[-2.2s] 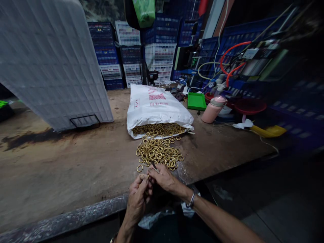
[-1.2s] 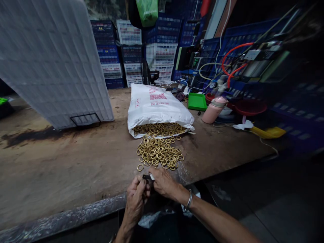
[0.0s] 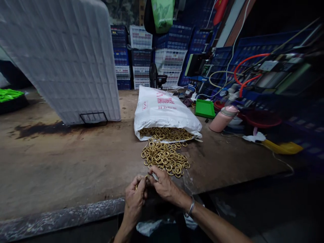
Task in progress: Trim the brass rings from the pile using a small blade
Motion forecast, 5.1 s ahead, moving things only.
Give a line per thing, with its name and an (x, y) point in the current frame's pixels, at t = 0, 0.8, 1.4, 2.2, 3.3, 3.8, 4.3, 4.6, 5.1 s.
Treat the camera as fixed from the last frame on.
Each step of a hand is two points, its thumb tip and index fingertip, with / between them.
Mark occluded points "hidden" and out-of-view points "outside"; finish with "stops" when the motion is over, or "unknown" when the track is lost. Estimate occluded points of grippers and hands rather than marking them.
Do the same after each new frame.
small blade with white-wrapped handle: (153, 175) (162, 173) (156, 183) (161, 179) (167, 177) (171, 196) (168, 190) (170, 187) (164, 195)
brass ring: (147, 179) (155, 180) (155, 179) (165, 207) hidden hidden hidden hidden hidden
brass ring: hidden hidden hidden (158, 173) (164, 175) (164, 200) (164, 197) (164, 196) (161, 192)
left hand: (145, 177)/(147, 182) (153, 179)/(154, 185) (153, 181)/(152, 188) (161, 206)/(159, 217) (157, 211)/(155, 211) (165, 199)/(163, 207) (163, 200)/(167, 208) (164, 198)/(164, 205) (163, 195)/(162, 200)
right hand: (149, 177)/(149, 178) (156, 172)/(156, 178) (165, 187)/(156, 182) (168, 184)/(162, 179) (167, 181)/(162, 178) (166, 198)/(165, 198) (165, 193)/(165, 197) (169, 191)/(164, 190) (171, 200)/(163, 196)

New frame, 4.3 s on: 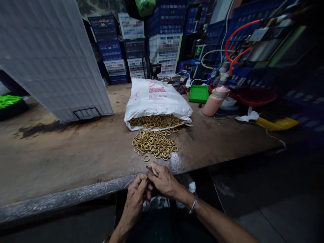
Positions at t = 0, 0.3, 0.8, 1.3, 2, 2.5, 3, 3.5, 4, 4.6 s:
small blade with white-wrapped handle: (151, 170) (155, 167) (150, 175) (148, 162) (151, 159) (152, 160) (150, 163) (148, 169) (147, 164) (144, 149)
brass ring: (147, 176) (148, 175) (146, 172) (141, 178) hidden hidden hidden hidden hidden hidden
brass ring: (147, 159) (147, 159) (147, 159) (147, 159) (144, 165) (144, 172) (142, 168) (141, 168) (140, 173) (130, 173)
left hand: (146, 178)/(150, 185) (146, 176)/(148, 182) (146, 174)/(146, 179) (141, 175)/(146, 180) (142, 169)/(141, 164) (142, 175)/(145, 172) (143, 169)/(144, 178) (141, 168)/(142, 174) (141, 174)/(141, 182) (132, 172)/(136, 168)
right hand: (148, 173)/(149, 176) (153, 171)/(149, 171) (156, 179)/(149, 176) (153, 165)/(149, 159) (147, 164)/(149, 165) (147, 169)/(148, 169) (145, 166)/(148, 171) (151, 173)/(146, 172) (153, 169)/(149, 164) (150, 152)/(146, 147)

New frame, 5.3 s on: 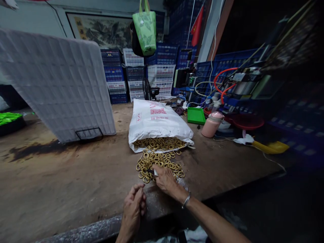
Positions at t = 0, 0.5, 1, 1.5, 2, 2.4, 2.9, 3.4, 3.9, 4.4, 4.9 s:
small blade with white-wrapped handle: (154, 172) (159, 179) (160, 177) (158, 183) (158, 181) (154, 194) (155, 186) (145, 176) (153, 175) (154, 179) (153, 183)
brass ring: hidden (152, 185) (152, 187) (151, 189) (151, 192) (149, 192) (149, 196) (138, 209) hidden hidden hidden
brass ring: hidden hidden hidden hidden hidden hidden hidden hidden (147, 180) (148, 190) (147, 189)
left hand: (142, 187)/(143, 185) (151, 186)/(153, 186) (152, 187)/(151, 189) (151, 189)/(151, 197) (151, 194)/(151, 198) (150, 192)/(149, 192) (148, 198)/(149, 202) (138, 197)/(141, 197) (140, 186)/(140, 184) (147, 190)/(149, 195) (147, 190)/(147, 193)
right hand: (157, 176)/(153, 174) (152, 181)/(156, 188) (153, 181)/(155, 187) (151, 186)/(153, 190) (152, 183)/(152, 189) (161, 200)/(153, 194) (162, 191)/(157, 186) (150, 179)/(149, 175) (150, 176)/(150, 181) (148, 184)/(150, 190) (148, 186)/(152, 190)

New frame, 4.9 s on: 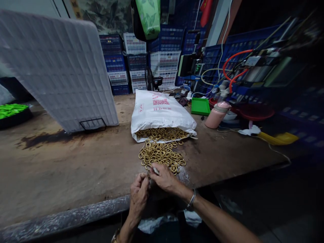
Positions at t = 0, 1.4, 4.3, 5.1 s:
brass ring: (149, 175) (147, 183) hidden hidden
left hand: (149, 176)/(149, 178) (146, 182)/(149, 188) (150, 173)/(150, 175) (151, 174)/(149, 178)
right hand: (150, 172)/(154, 176) (158, 174)/(154, 171) (150, 169)/(152, 174) (160, 181)/(152, 177)

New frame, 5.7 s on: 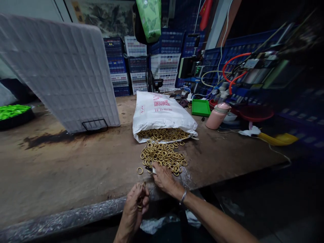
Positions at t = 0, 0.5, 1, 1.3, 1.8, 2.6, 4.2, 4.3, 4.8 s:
small blade with white-wrapped handle: (152, 170) (151, 170) (155, 173) (155, 172) (155, 175) (143, 171) (161, 181) (166, 182) (166, 182)
brass ring: (150, 171) (151, 172) (148, 176) (149, 176) (150, 176) (137, 192) hidden hidden hidden
brass ring: (140, 171) (140, 171) (140, 171) (140, 171) (140, 171) hidden (160, 186) stops
left hand: (143, 186)/(144, 192) (139, 182)/(143, 177) (145, 177)/(147, 176) (149, 176)/(149, 182) (148, 176)/(148, 180) (136, 184)/(140, 188) (158, 180)/(162, 188) (160, 188)/(159, 195) (160, 188)/(160, 191)
right hand: (156, 174)/(153, 169) (156, 173)/(153, 168) (151, 175)/(151, 175) (149, 173)/(152, 176) (156, 178)/(153, 178) (148, 174)/(146, 169) (160, 188)/(157, 183) (163, 184)/(160, 183) (161, 182)/(163, 188)

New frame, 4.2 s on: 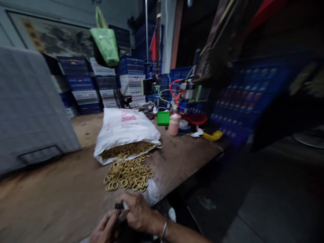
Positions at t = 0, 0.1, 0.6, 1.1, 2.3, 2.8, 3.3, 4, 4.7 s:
small blade with white-wrapped handle: (123, 206) (127, 205) (127, 204) (128, 200) (122, 187) (122, 187) (129, 179) (132, 190) (130, 191)
left hand: (118, 206)/(125, 214) (119, 215)/(120, 224) (119, 214)/(121, 218) (117, 208)/(118, 214) (130, 234)/outside unknown
right hand: (121, 215)/(118, 209) (124, 208)/(121, 208) (121, 207)/(125, 213) (127, 203)/(124, 207) (127, 188)/(126, 184) (128, 188)/(125, 184) (130, 182)/(128, 181) (125, 193)/(127, 198) (125, 194)/(126, 201)

